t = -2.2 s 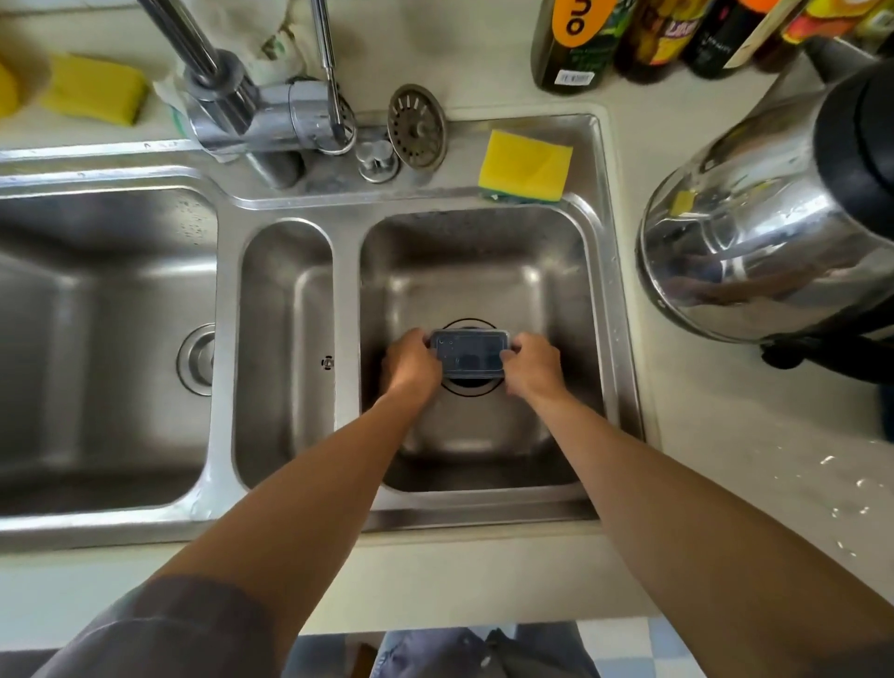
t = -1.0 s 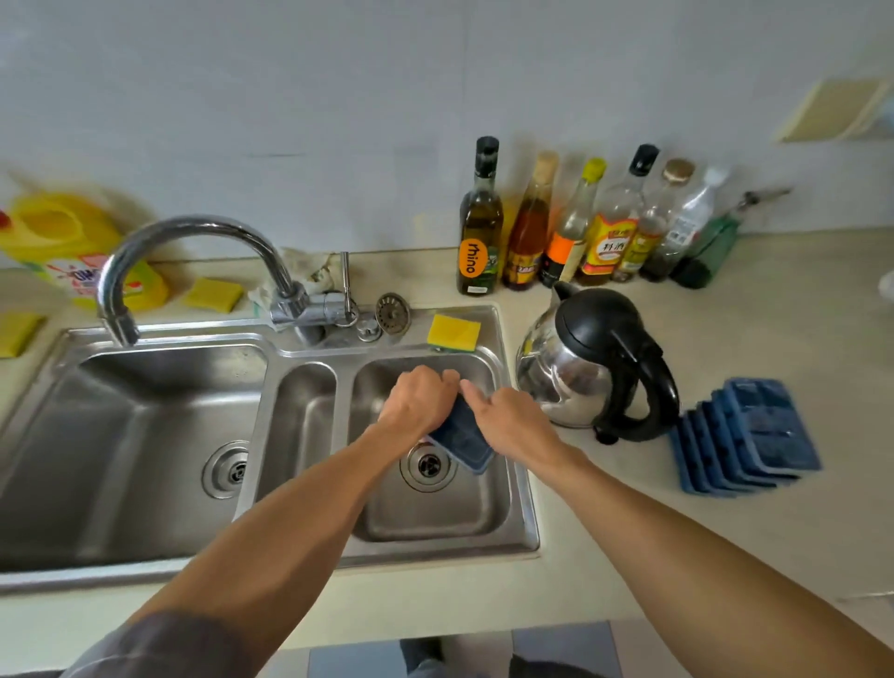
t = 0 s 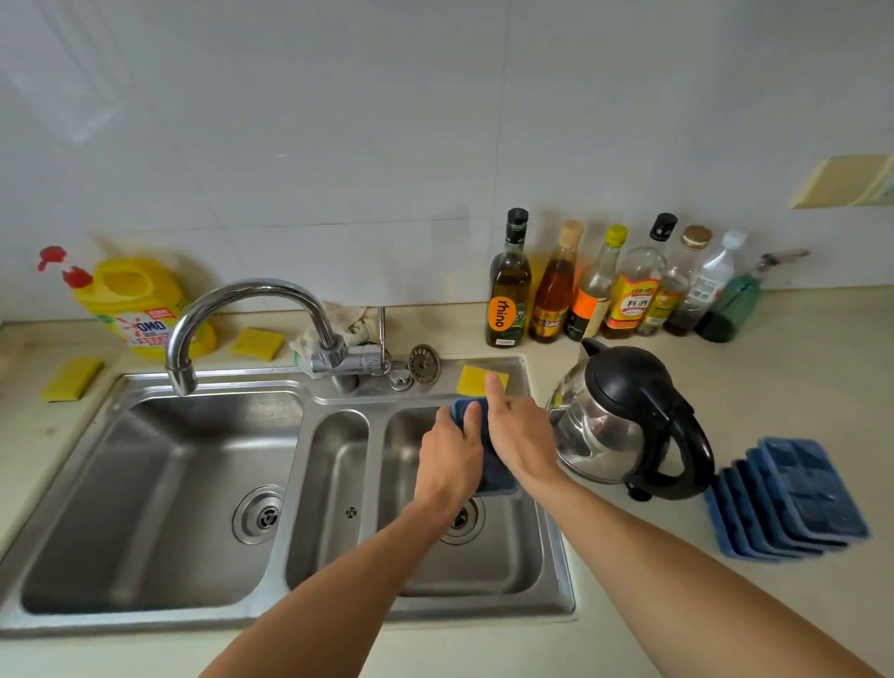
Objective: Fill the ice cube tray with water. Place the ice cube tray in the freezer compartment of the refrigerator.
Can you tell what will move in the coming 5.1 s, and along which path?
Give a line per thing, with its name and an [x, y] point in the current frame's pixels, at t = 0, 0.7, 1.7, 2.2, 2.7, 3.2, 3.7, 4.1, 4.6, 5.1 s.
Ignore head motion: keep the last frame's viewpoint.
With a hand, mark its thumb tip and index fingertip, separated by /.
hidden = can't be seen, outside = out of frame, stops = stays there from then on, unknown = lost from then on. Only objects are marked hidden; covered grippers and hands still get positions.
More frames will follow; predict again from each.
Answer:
blue lidded ice cube tray: [485, 447] [481, 434] [871, 479] [817, 472] outside outside outside stops
blue lidded ice cube tray: [812, 488] [812, 488] [812, 488] [793, 523] outside outside outside outside stops
blue lidded ice cube tray: [773, 502] [773, 502] [773, 502] [781, 534] outside outside outside outside stops
blue lidded ice cube tray: [753, 509] [753, 509] [753, 509] [767, 542] outside outside outside outside stops
blue lidded ice cube tray: [735, 514] [735, 514] [735, 514] [754, 550] outside outside outside outside stops
blue lidded ice cube tray: [718, 520] [718, 520] [718, 520] [742, 557] [881, 570] outside outside outside stops
left hand: [469, 402]/[468, 425] [473, 405]/[456, 404] [812, 456]/[781, 436] [736, 457]/[727, 478] outside outside outside outside outside outside
right hand: [490, 372]/[487, 430] [481, 461]/[474, 436] [865, 484]/[857, 478] [844, 469]/[776, 495] outside outside outside outside outside outside

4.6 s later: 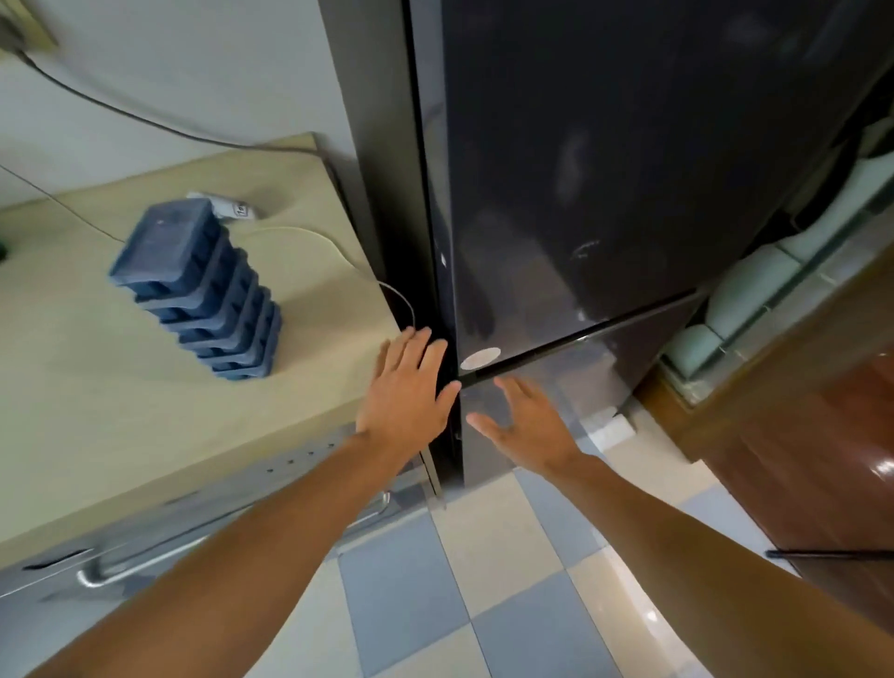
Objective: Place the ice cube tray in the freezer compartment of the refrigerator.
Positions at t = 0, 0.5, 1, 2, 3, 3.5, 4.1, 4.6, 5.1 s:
dark freezer door: [566, 398] [560, 434] [600, 481] [747, 452] [756, 451] [724, 398] stops
shallow white freezer drawer: hidden hidden [524, 435] [544, 319] [542, 319] [553, 331] [535, 328] stops
left hand: [453, 380]/[437, 338] [434, 365]/[418, 370] [489, 409]/[477, 399] [553, 371]/[540, 334] [556, 394]/[557, 374] [563, 427]/[562, 395] [309, 445]/[297, 435] [182, 369]/[145, 349] [204, 311]/[102, 275]
right hand: [469, 413]/[496, 377] [455, 403]/[485, 372] [554, 412]/[588, 436] [686, 356]/[740, 317] [700, 362]/[758, 316] [634, 366]/[660, 340] [338, 429]/[362, 375] [105, 294]/[139, 205] [138, 274]/[178, 279]

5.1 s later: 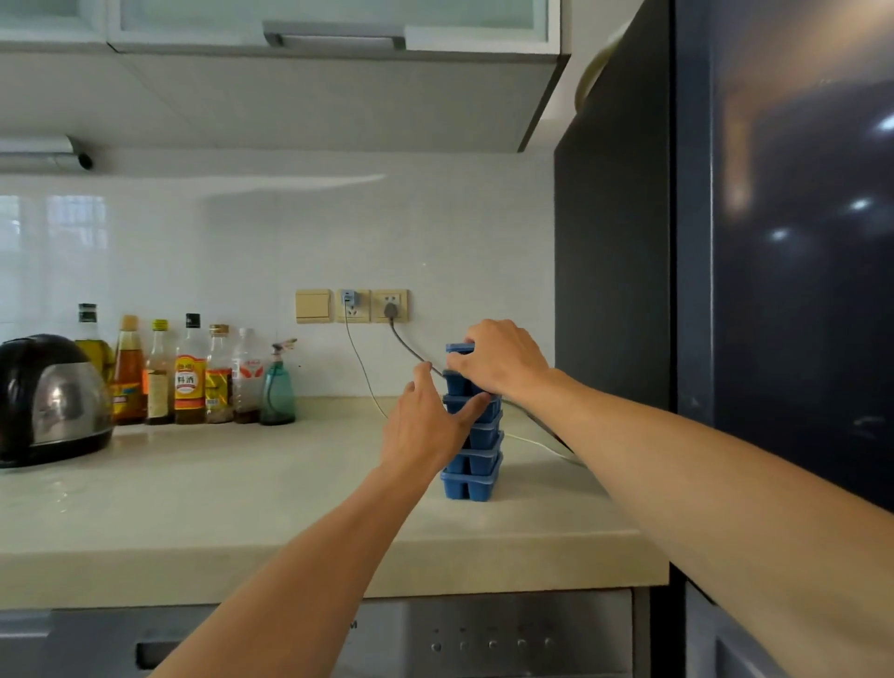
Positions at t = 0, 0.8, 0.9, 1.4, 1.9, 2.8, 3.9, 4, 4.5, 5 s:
blue lidded ice cube tray: [469, 355] [586, 370] [618, 385] outside outside outside hidden hidden hidden hidden
blue lidded ice cube tray: [467, 383] [519, 359] [556, 362] [819, 533] outside [842, 634] hidden hidden hidden hidden
blue lidded ice cube tray: [478, 408] [478, 408] [478, 408] [478, 408] [478, 408] [478, 408] [478, 408] [478, 408] [478, 408] [460, 406]
left hand: [484, 390]/[426, 361] [537, 366]/[519, 354] [577, 374]/[557, 357] [878, 569]/[827, 528] outside [889, 676]/[865, 648] [887, 671]/[863, 646] [835, 641]/[823, 639] [499, 485]/[497, 513] [422, 464]/[400, 446]
right hand: [455, 356]/[477, 365] [613, 377]/[607, 387] [656, 393]/[640, 394] outside outside outside outside [885, 640]/outside [561, 449]/[586, 474] [434, 404]/[473, 405]

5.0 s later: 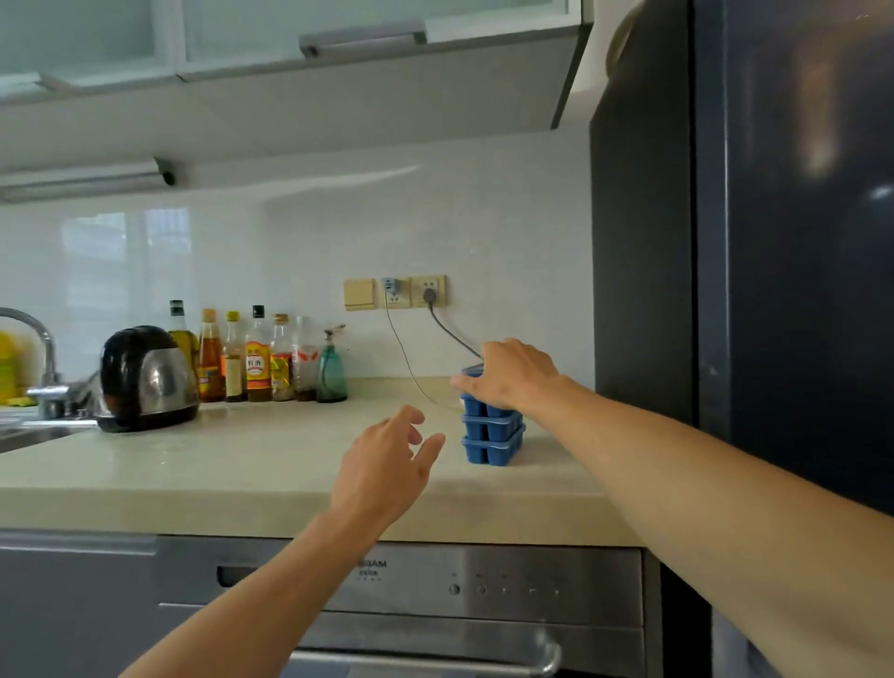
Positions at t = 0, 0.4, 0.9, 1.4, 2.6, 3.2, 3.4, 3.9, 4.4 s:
blue lidded ice cube tray: [482, 380] [494, 371] [594, 399] [729, 469] [889, 660] [864, 631] [862, 623] stops
blue lidded ice cube tray: [489, 407] [489, 407] [502, 395] [617, 421] [860, 653] [808, 620] stops
left hand: [438, 428]/[421, 413] [459, 425]/[440, 405] [504, 398]/[495, 394] [637, 434]/[624, 414] outside/[860, 642] [849, 676]/[835, 647] [852, 677]/[822, 633] outside/[868, 645] [647, 572]/[635, 595]
right hand: [453, 377]/[489, 377] [484, 363]/[504, 361] [610, 400]/[612, 409] [792, 477]/[763, 460] outside outside outside outside [664, 522]/[711, 564]

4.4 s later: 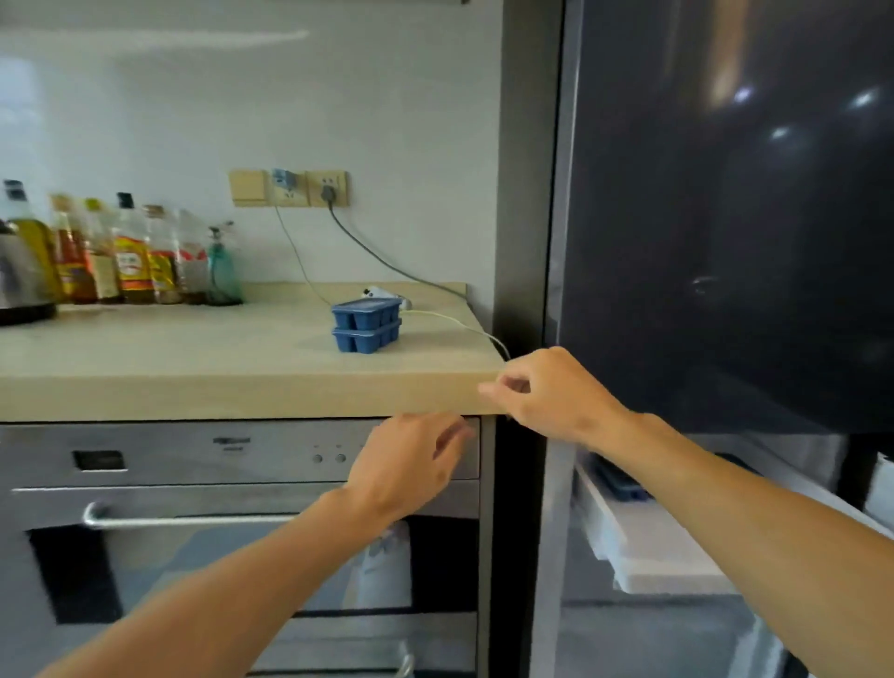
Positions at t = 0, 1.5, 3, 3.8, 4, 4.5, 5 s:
blue lidded ice cube tray: [366, 313] [495, 321] [802, 519] [802, 525] [819, 525] [817, 513] [817, 513]
blue lidded ice cube tray: [367, 338] [386, 328] [732, 511] [767, 527] [776, 526] [764, 513] [764, 513]
shallow white freezer drawer: [705, 524] [705, 524] [705, 524] [705, 524] [705, 524] [715, 517] [682, 481]
left hand: [466, 428]/[459, 447] [393, 339]/[378, 325] [735, 512]/[721, 510] [778, 555]/[753, 531] [785, 553]/[759, 540] [747, 521]/[734, 509] [645, 557]/[650, 523]
right hand: [483, 387]/[516, 418] [483, 334]/[495, 320] [798, 527]/[799, 509] [811, 539]/[809, 537] [824, 534]/[827, 539] [785, 556]/[804, 552] [746, 529]/[751, 487]

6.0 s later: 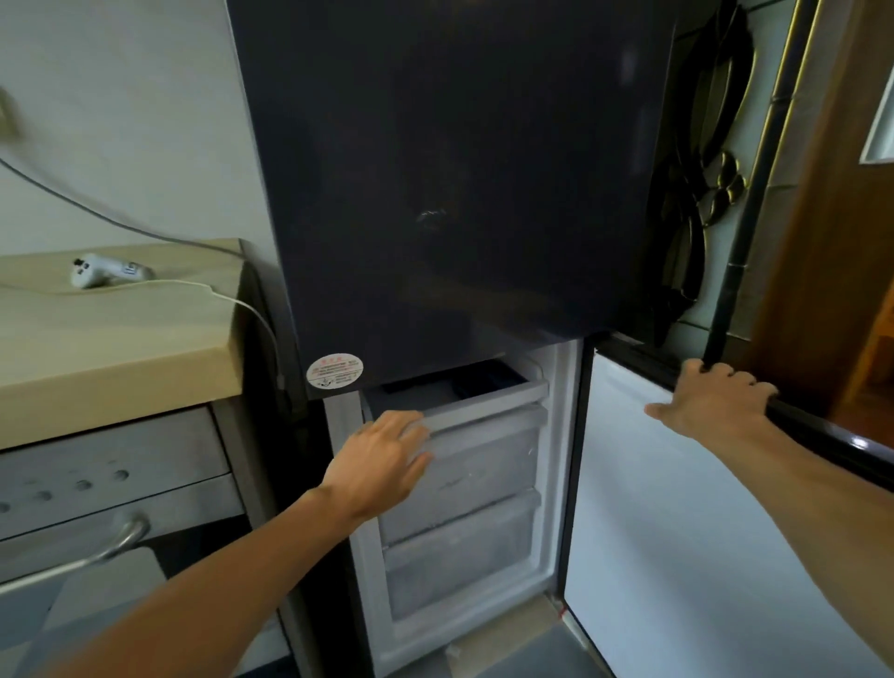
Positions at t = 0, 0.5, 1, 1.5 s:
dark freezer door: [719, 531] [643, 580] [508, 575] [445, 519]
left hand: [426, 450]/[423, 431] [307, 407]/[295, 381] [206, 414]/[174, 344] [219, 397]/[178, 337]
right hand: [647, 404]/[703, 364] [568, 428]/[613, 397] [455, 386]/[497, 397] [373, 433]/[397, 410]

